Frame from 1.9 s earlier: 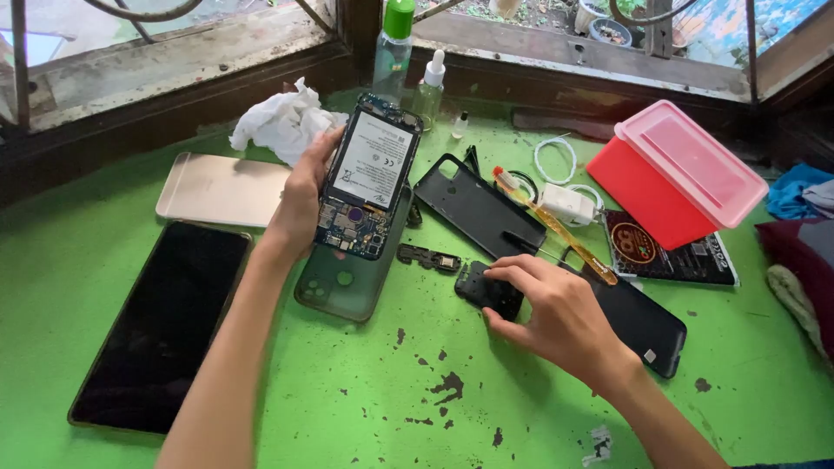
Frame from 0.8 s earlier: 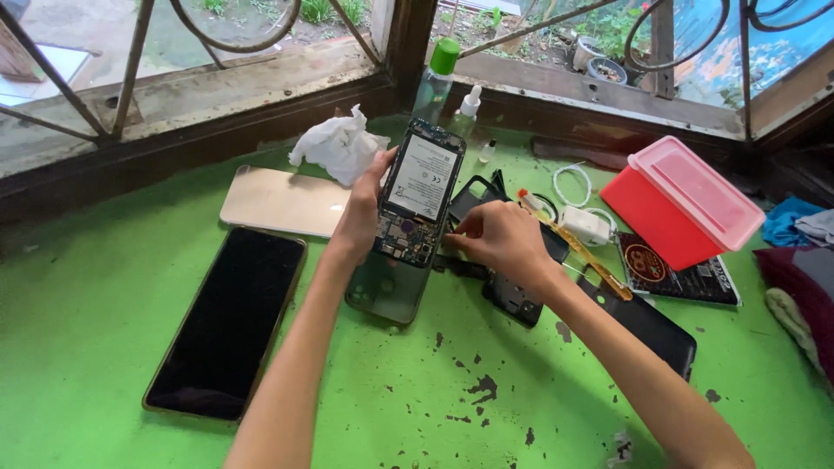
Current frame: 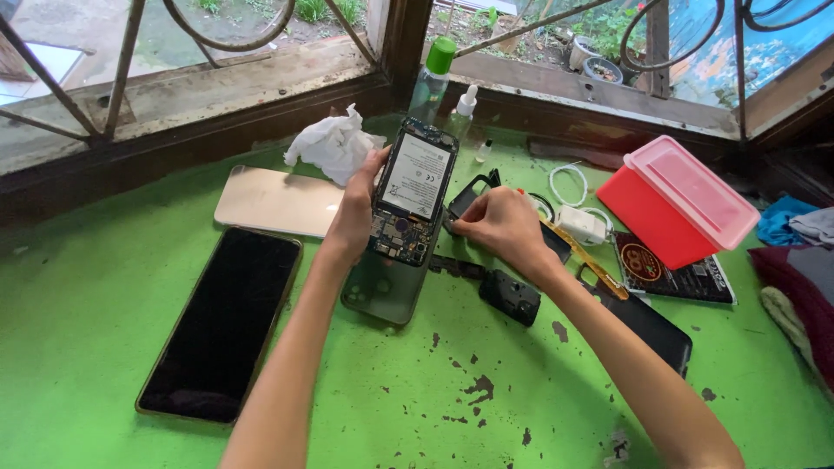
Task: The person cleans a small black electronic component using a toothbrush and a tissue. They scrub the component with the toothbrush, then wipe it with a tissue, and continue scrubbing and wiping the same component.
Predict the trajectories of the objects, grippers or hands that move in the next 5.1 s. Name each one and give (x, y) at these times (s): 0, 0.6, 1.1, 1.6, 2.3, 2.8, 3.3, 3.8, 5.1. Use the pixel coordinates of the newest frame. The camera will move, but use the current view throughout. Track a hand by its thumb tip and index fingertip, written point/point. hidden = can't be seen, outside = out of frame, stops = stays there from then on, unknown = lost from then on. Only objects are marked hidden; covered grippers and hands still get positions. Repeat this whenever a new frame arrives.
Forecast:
opened smartphone with exposed battery: (412, 191) (415, 195) (419, 195) (422, 198) (463, 225) (496, 265) (499, 267) (499, 269) (485, 280)
slim black electronic component: (450, 223) (488, 240) (500, 255) (504, 259) (541, 222) (548, 205) (527, 208) (527, 211) (506, 217)
left hand: (377, 146)/(399, 137) (378, 155)/(400, 144) (389, 153)/(416, 142) (394, 158)/(419, 146) (449, 174)/(458, 171) (488, 225)/(493, 219) (493, 229)/(500, 232) (491, 227)/(498, 235) (482, 214)/(493, 230)
right hand: (452, 225)/(457, 226) (510, 254)/(507, 251) (521, 257)/(523, 260) (519, 265)/(526, 245) (558, 244)/(570, 236) (565, 228)/(581, 220) (539, 227)/(559, 212) (541, 227)/(556, 217) (523, 235)/(534, 216)

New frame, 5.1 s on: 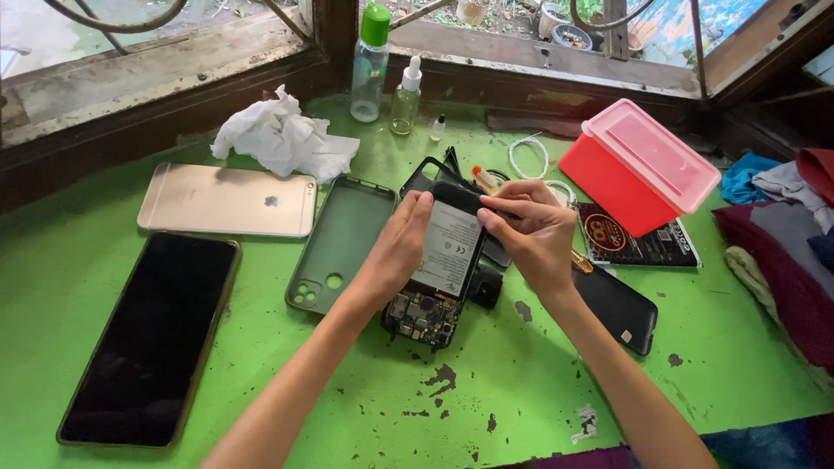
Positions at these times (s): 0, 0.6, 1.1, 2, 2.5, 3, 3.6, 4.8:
opened smartphone with exposed battery: (440, 264) (434, 268) (434, 270) (433, 278) (433, 280) (433, 278) (434, 273) (438, 280)
slim black electronic component: (459, 197) (453, 200) (454, 201) (456, 210) (455, 212) (454, 210) (455, 206) (462, 216)
left hand: (429, 195)/(446, 211) (442, 192)/(436, 191) (447, 192)/(437, 192) (440, 199)/(430, 195) (440, 202)/(444, 208) (435, 202)/(455, 225) (432, 198)/(450, 216) (444, 204)/(465, 230)
right hand: (476, 214)/(486, 193) (471, 218)/(480, 197) (476, 218)/(466, 205) (463, 217)/(457, 214) (464, 217)/(458, 217) (465, 221)/(451, 204) (472, 210)/(467, 193) (475, 216)/(475, 206)

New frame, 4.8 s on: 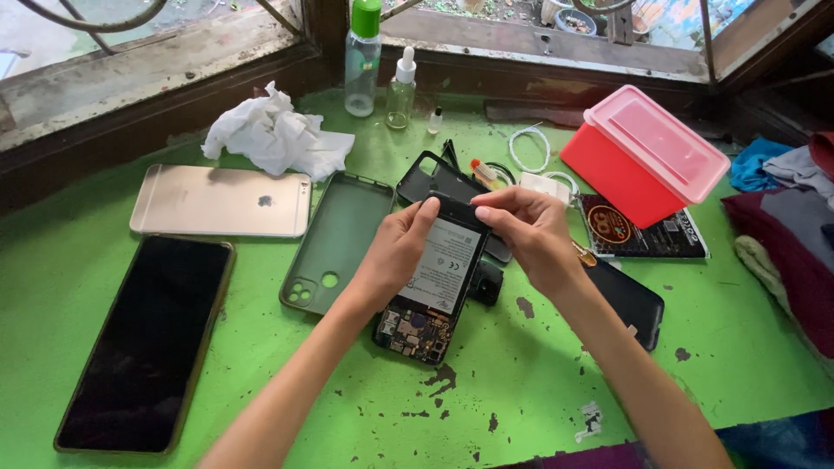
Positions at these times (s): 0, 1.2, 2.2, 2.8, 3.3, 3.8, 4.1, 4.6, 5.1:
small black screwdriver: hidden (498, 188) (497, 197) (474, 132) (346, 236) (209, 346) (195, 359) (352, 256) (491, 167)
left hand: (440, 200)/(462, 226) (444, 201)/(447, 242) (444, 204)/(447, 241) (440, 210)/(438, 247) (438, 208)/(431, 242) (441, 207)/(446, 233) (432, 203)/(437, 237) (431, 229)/(438, 240) (431, 207)/(430, 242)
right hand: (472, 212)/(472, 201) (466, 217)/(465, 207) (463, 219)/(466, 220) (461, 142)/(464, 100) (407, 257)/(366, 236) (264, 341)/(220, 339) (248, 343)/(207, 350) (368, 239)/(344, 228) (495, 169)/(506, 143)

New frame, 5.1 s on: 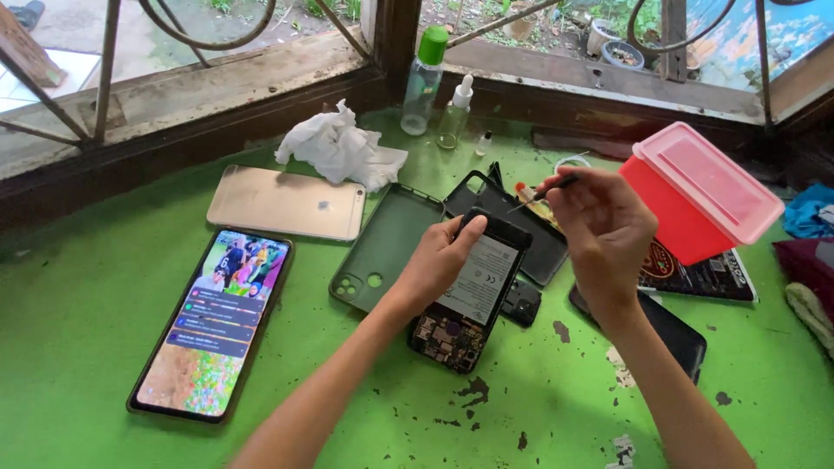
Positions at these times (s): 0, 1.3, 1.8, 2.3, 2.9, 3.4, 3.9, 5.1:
small black screwdriver: (545, 190) (511, 206) (524, 212) (535, 218) (533, 212) (539, 162) (518, 175) (507, 185)
right hand: (549, 193)/(562, 169) (513, 211)/(526, 190) (529, 202)/(514, 189) (491, 233)/(498, 220) (499, 222)/(491, 210) (520, 177)/(527, 135) (513, 179)/(533, 147) (500, 192)/(512, 168)

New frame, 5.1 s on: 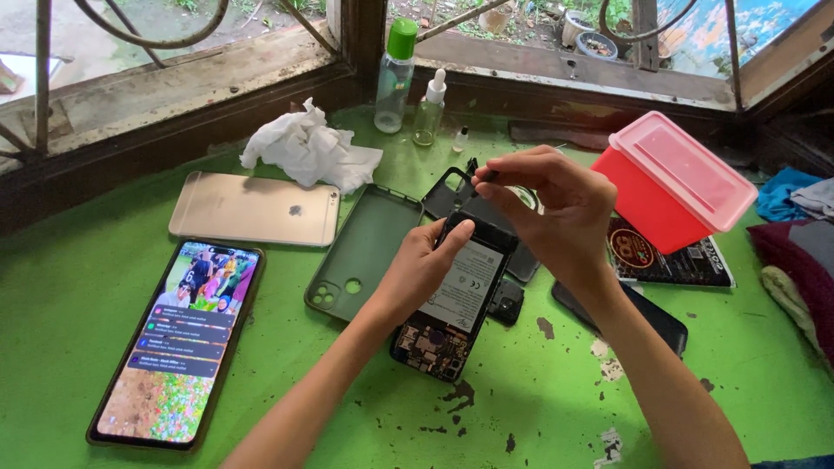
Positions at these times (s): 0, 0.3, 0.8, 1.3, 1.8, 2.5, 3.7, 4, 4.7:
opened smartphone with exposed battery: (455, 296) (455, 294) (451, 292) (445, 293) (380, 265) (367, 264) (355, 260) stops
slim black electronic component: (486, 233) (486, 230) (478, 229) (514, 186) (504, 201) (502, 239) (493, 235) (490, 236) (483, 226)
small black screwdriver: (482, 182) (519, 155) hidden hidden hidden hidden hidden hidden hidden
left hand: (463, 228)/(468, 256) (464, 226)/(464, 260) (465, 219)/(456, 263) (438, 207)/(460, 254) (392, 186)/(393, 225) (392, 198)/(361, 211) (449, 215)/(454, 199) (473, 248)/(473, 224) (461, 227)/(456, 209)
right hand: (475, 190)/(486, 165) (509, 162)/(521, 135) (498, 248)/(496, 222) (538, 203)/(525, 216) (531, 209)/(521, 226) (538, 239)/(528, 257) (516, 235)/(512, 252) (514, 240)/(508, 253) (518, 257)/(509, 242)

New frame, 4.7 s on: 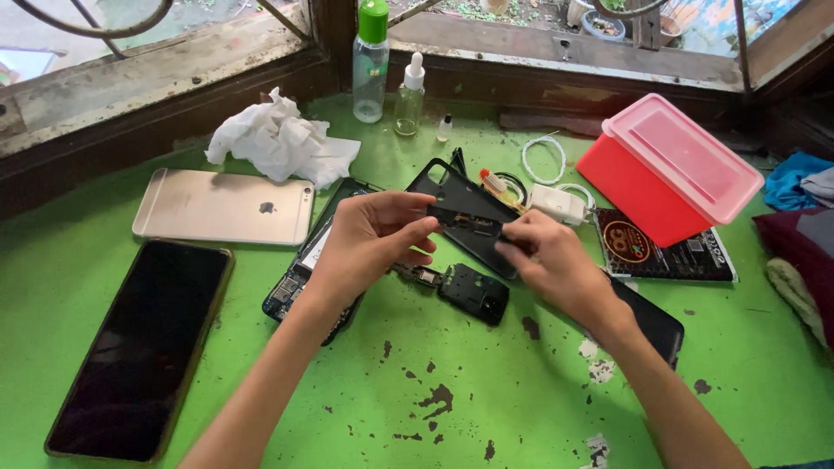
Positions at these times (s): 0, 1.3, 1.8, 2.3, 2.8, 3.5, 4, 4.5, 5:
slim black electronic component: (465, 221) (457, 219) (455, 220) (463, 230) (462, 226) (459, 221) (459, 212) (451, 209) (452, 203)
orange toothbrush: (534, 219) (534, 224) (539, 190) (509, 227) (510, 226) (520, 220) (531, 205) (534, 213) (556, 198)
left hand: (436, 225)/(433, 205) (433, 226)/(428, 202) (431, 229)/(432, 210) (440, 243)/(437, 218) (442, 242)/(439, 218) (437, 232)/(438, 212) (432, 228)/(433, 207) (429, 226)/(431, 204) (425, 222)/(426, 200)
right hand: (505, 253)/(497, 237) (544, 240)/(552, 212) (555, 220)/(559, 201) (521, 241)/(531, 239) (520, 238)/(529, 233) (537, 238)/(541, 223) (547, 225)/(550, 208) (552, 233)/(555, 216) (570, 219)/(577, 199)

